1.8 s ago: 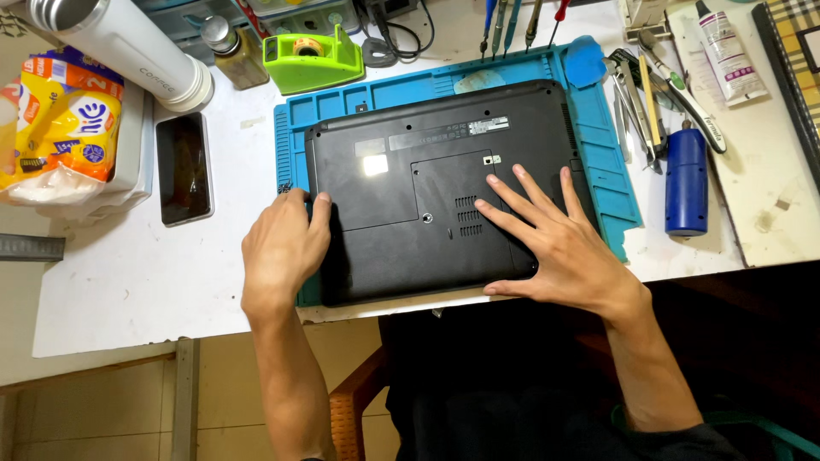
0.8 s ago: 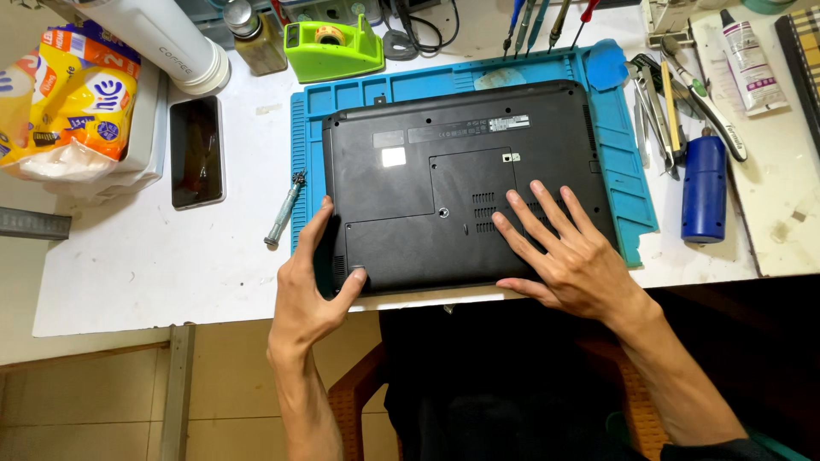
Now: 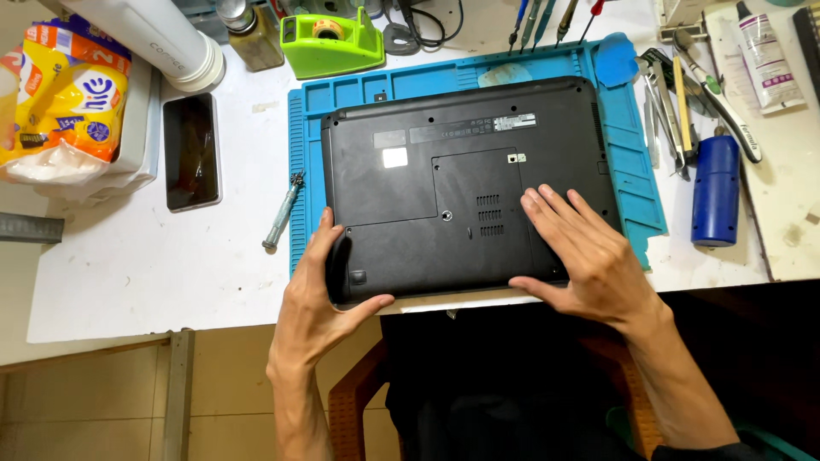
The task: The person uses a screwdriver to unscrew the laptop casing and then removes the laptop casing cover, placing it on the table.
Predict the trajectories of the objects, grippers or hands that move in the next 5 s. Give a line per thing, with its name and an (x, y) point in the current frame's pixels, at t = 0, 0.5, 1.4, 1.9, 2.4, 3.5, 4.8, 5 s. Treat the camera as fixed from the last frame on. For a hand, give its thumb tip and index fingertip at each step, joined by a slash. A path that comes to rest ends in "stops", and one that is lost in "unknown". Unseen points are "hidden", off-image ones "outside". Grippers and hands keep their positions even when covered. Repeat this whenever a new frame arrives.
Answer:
left hand: (397, 299)/(342, 226) (397, 296)/(346, 239) (368, 282)/(327, 231) (365, 281)/(324, 230) (366, 280)/(327, 231) (367, 280)/(328, 231) (339, 258)/(303, 221) (341, 258)/(303, 221)
right hand: (504, 279)/(518, 201) (499, 284)/(513, 205) (442, 277)/(423, 165) (427, 197)/(403, 121) (415, 208)/(382, 145) (420, 202)/(375, 131) (415, 209)/(370, 128) (406, 203)/(368, 124)

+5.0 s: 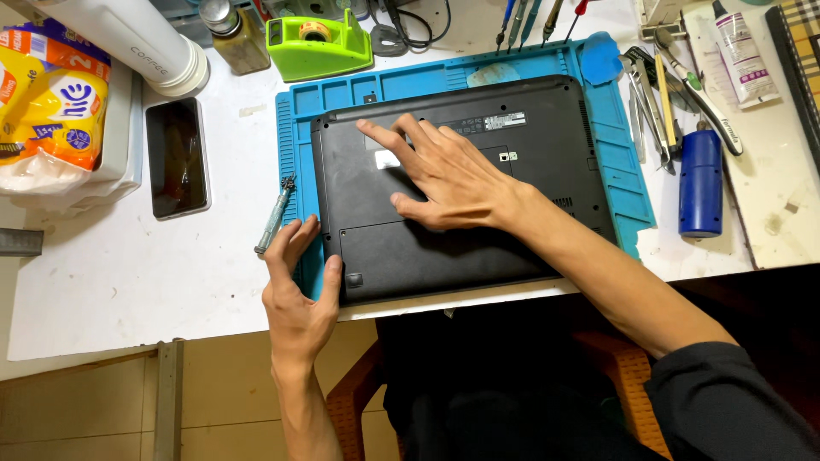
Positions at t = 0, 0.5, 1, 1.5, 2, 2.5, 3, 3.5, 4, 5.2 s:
black L-shaped laptop cover panel: (456, 238) (456, 238) (456, 238) (456, 238) (457, 234) (456, 234) (460, 240) (465, 291) (480, 332) (506, 329)
left hand: (336, 258)/(296, 222) (339, 259)/(297, 221) (340, 260)/(298, 222) (337, 259)/(297, 223) (335, 259)/(302, 224) (331, 259)/(312, 228) (335, 265)/(331, 238) (318, 292)/(340, 248) (324, 293)/(338, 247) (316, 301)/(342, 253)
right hand: (400, 200)/(360, 121) (394, 198)/(357, 125) (409, 179)/(361, 125) (430, 135)/(403, 115) (413, 162)/(410, 145) (454, 152)/(441, 129) (531, 197)/(516, 130) (542, 293)/(536, 272) (548, 332)/(548, 327) (563, 319)/(571, 306)

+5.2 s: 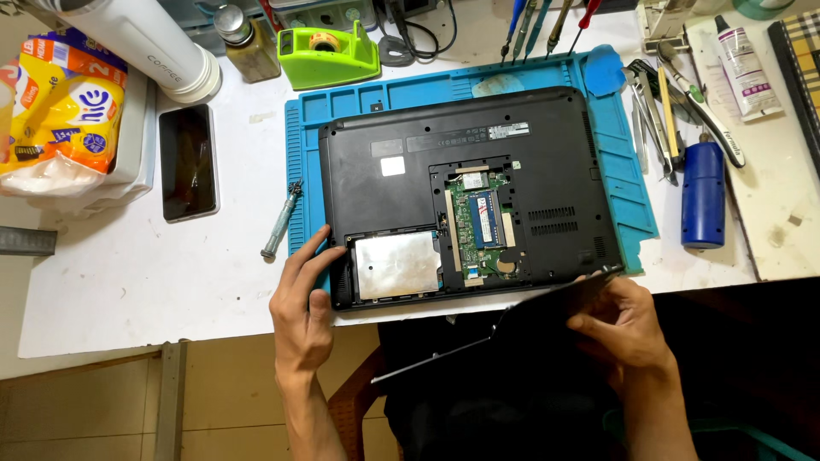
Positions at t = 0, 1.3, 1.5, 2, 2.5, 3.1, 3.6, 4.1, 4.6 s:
black L-shaped laptop cover panel: (515, 330) (232, 185) (222, 191) (217, 170) (400, 151) (526, 194) (711, 137) (681, 139) (499, 203)
left hand: (317, 294)/(345, 252) (199, 274)/(209, 266) (195, 269)/(199, 256) (204, 259)/(190, 239) (296, 195)/(308, 187) (387, 214)/(410, 214) (366, 219)/(384, 213) (378, 217)/(393, 199) (387, 224)/(391, 194)
right hand: (571, 320)/(580, 307) (596, 231)/(595, 192) (594, 234)/(591, 192) (595, 234)/(593, 194) (596, 235)/(595, 196) (577, 236)/(578, 183) (697, 196)/(764, 144) (656, 214)/(726, 151) (563, 219)/(553, 181)

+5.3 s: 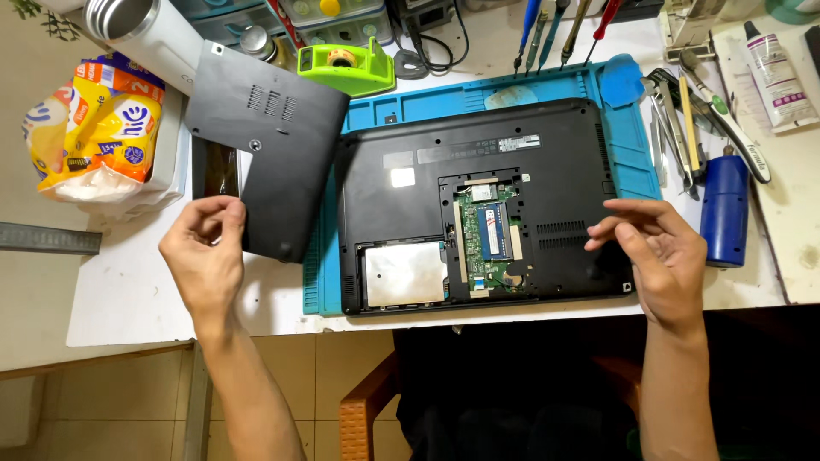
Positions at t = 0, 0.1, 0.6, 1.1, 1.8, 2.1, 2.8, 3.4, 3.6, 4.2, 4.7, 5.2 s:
black L-shaped laptop cover panel: (275, 150) (260, 145) (297, 98) (321, 84) stops
left hand: (238, 202)/(237, 203) (217, 197)/(222, 197) (219, 122)/(225, 121) (243, 104)/(247, 76) (298, 227)/(292, 239) (296, 225)/(288, 239) (293, 228)/(285, 238) (344, 245)/(317, 217) (429, 300)/(404, 229) (428, 294)/(415, 245) stops
right hand: (620, 223)/(608, 206) (621, 226)/(609, 208) (616, 228)/(603, 214) (614, 231)/(603, 217) (614, 236)/(602, 223) (614, 235)/(602, 223) (615, 236)/(603, 223) (577, 257)/(592, 217) (547, 281)/(559, 210) (538, 302)/(548, 222) (539, 301)/(551, 230) (537, 300)/(541, 250)

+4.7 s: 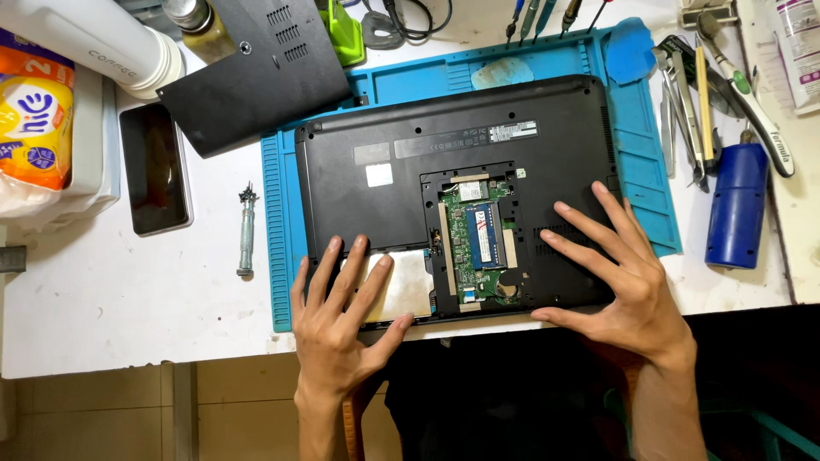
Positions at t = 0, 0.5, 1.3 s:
left hand: (411, 309)/(390, 260) (411, 309)/(388, 260) (390, 312)/(324, 258)
right hand: (530, 311)/(545, 236) (529, 311)/(534, 258) (523, 308)/(535, 267)

